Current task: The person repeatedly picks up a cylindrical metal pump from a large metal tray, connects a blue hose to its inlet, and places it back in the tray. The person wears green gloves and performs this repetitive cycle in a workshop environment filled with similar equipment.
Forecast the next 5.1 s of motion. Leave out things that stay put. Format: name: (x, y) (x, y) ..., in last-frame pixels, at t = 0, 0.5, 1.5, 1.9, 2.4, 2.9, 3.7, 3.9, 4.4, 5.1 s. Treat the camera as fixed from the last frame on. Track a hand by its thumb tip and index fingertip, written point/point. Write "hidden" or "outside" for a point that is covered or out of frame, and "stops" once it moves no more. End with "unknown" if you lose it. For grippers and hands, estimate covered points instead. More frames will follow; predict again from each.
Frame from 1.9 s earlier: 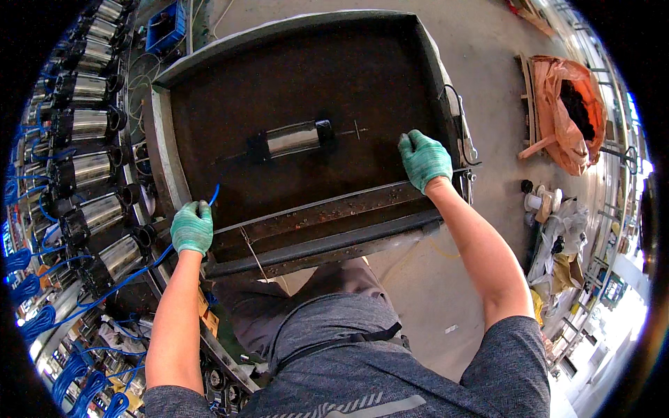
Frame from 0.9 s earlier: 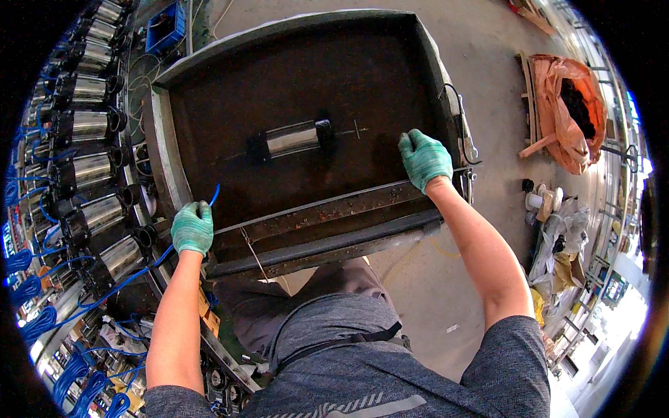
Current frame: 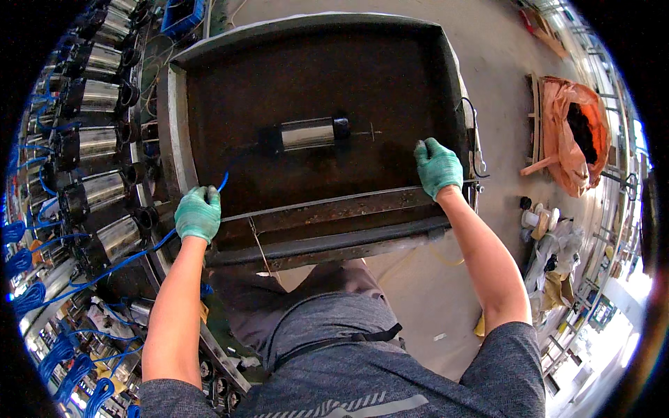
steel cylindrical pump with blue cable: (307, 134) (308, 134) (296, 138) (300, 137) (313, 145) (299, 247) stops
metal T-handle fitting: (244, 145) (244, 145) (244, 145) (244, 145) (239, 159) (202, 238) (226, 246) (231, 239) (231, 228) (233, 232)
left hand: (212, 186)/(208, 196) (212, 186)/(209, 195) (219, 183)/(217, 194) (221, 184)/(217, 190) (178, 185)/(182, 189) (129, 272)/(140, 273) (207, 265)/(192, 246) (210, 252)/(210, 238) (216, 227)/(217, 225) (216, 230)/(221, 234)
right hand: (420, 143)/(425, 150) (421, 143)/(427, 151) (367, 133)/(378, 123) (342, 122)/(359, 102) (366, 124)/(370, 102) (359, 217)/(358, 208) (341, 239)/(344, 226) (334, 242)/(343, 229) (332, 238)/(340, 221) (333, 238)/(339, 223)

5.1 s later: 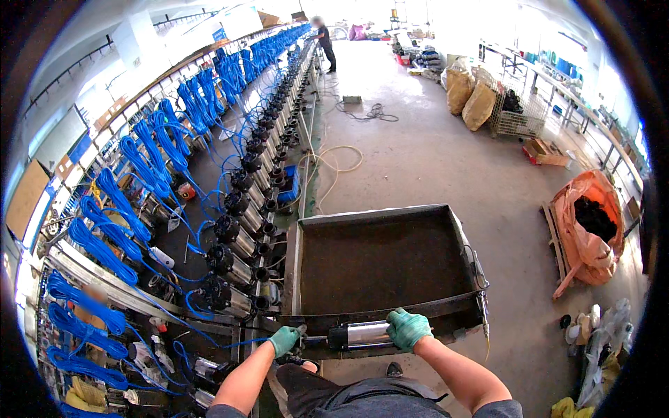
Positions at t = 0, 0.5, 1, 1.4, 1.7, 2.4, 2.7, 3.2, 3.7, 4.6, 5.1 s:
metal T-handle fitting: (314, 339) (316, 339) (318, 339) (316, 340) (317, 340) (275, 331) (276, 323) hidden hidden hidden hidden
left hand: (305, 329)/(305, 338) (305, 337)/(305, 333) (307, 338)/(303, 338) (304, 336)/(306, 332) (304, 330)/(304, 334) (276, 326)/(276, 335) (264, 327)/(268, 327) (343, 354)/(336, 324) stops
right hand: (388, 328)/(392, 322) (390, 330)/(393, 323) (394, 327)/(395, 320) (394, 325)/(395, 319) (396, 325)/(396, 319) (395, 325)/(395, 319) (394, 326)/(394, 320) (423, 320)/(428, 315) (425, 332)/(425, 329) (420, 332)/(412, 324) (419, 322)/(417, 331)

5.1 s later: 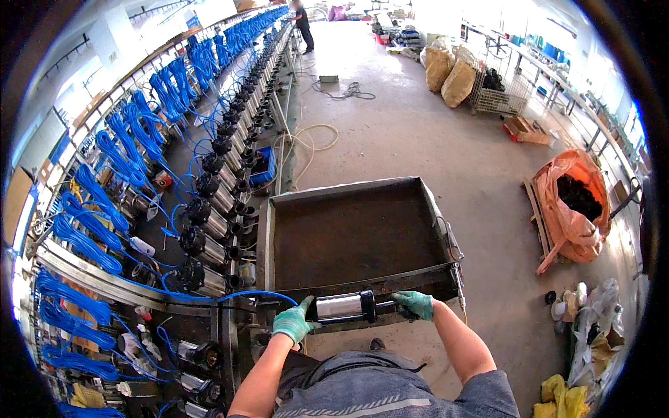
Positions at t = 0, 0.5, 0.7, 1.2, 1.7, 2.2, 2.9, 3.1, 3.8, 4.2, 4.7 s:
steel cylindrical pump with blue cable: (339, 307) (338, 307) (339, 305) (366, 300) (400, 291) (396, 292) (334, 307) (333, 305) (389, 296) (335, 307) (214, 318)
metal T-handle fitting: (387, 304) (386, 307) (386, 304) (452, 282) (457, 283) hidden hidden hidden hidden hidden hidden
left hand: (320, 327)/(310, 296) (320, 326)/(309, 295) (315, 321)/(306, 300) (257, 294)/(256, 282) (310, 303)/(307, 282) (316, 309)/(313, 293) (249, 301)/(246, 298) (243, 302)/(240, 300) (277, 295)/(277, 292) (220, 300)/(220, 302) (156, 304)/(155, 305)
right hand: (392, 295)/(390, 304) (392, 313)/(386, 306) (390, 300)/(386, 294) (455, 286)/(453, 283) (458, 297)/(462, 291) (425, 291)/(426, 285) (363, 299)/(370, 289) (364, 300)/(369, 290) (412, 295)/(412, 285) (380, 299)/(370, 287) (222, 312)/(229, 306)

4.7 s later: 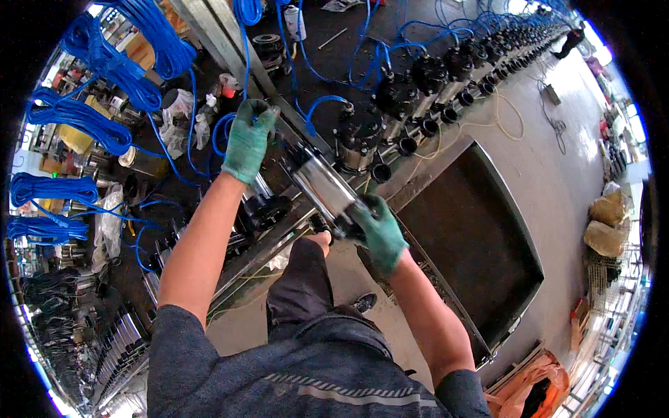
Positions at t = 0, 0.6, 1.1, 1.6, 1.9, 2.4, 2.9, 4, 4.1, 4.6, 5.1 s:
steel cylindrical pump with blue cable: (324, 186) (288, 165) (284, 159) stops
steel cylindrical pump with blue cable: (359, 141) (359, 141) (361, 140) (396, 253) (415, 299) (415, 292) (408, 279) (407, 273) stops
metal T-handle fitting: hidden hidden hidden hidden hidden hidden (467, 370) (443, 329) (443, 328) (437, 320) (442, 331)
left hand: (274, 111)/(270, 109) (276, 142)/(270, 133) (347, 94)/(358, 111) (401, 220)/(391, 244) (390, 251)/(381, 252) (386, 252)/(371, 252) (397, 287)/(394, 261) (394, 280)/(391, 255) stops
right hand: (353, 205)/(357, 198) (348, 192)/(341, 189) (413, 288)/(403, 286) (417, 291)/(424, 271) (445, 331)/(449, 319) (443, 325)/(456, 315) (454, 368)/(457, 371) (445, 333)/(444, 328) (445, 331)/(444, 327) (449, 322)/(447, 320) (453, 329)/(438, 340)

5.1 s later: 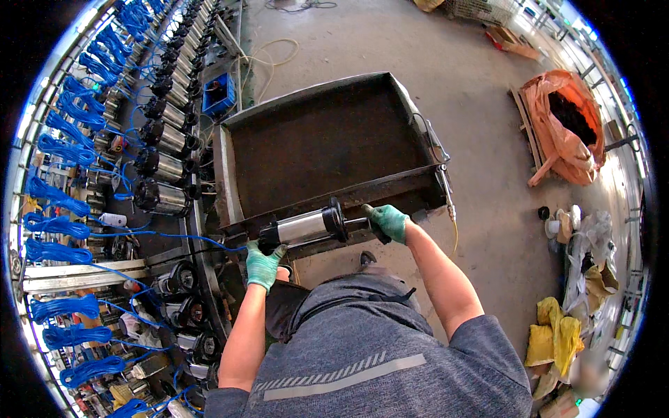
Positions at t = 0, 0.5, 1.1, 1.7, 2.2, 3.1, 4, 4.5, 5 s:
metal air gun with yellow hose: (450, 203) (450, 203) (450, 203) (450, 203) (450, 203) (450, 203) (423, 223) (393, 242) (392, 244)
right hand: (364, 207)/(372, 227) (362, 204)/(360, 219) (367, 210)/(369, 221) (368, 207)/(366, 207) (369, 216)/(369, 213) (411, 197)/(415, 188) (404, 194)/(405, 192) (381, 206)/(374, 210) (380, 206)/(374, 212)

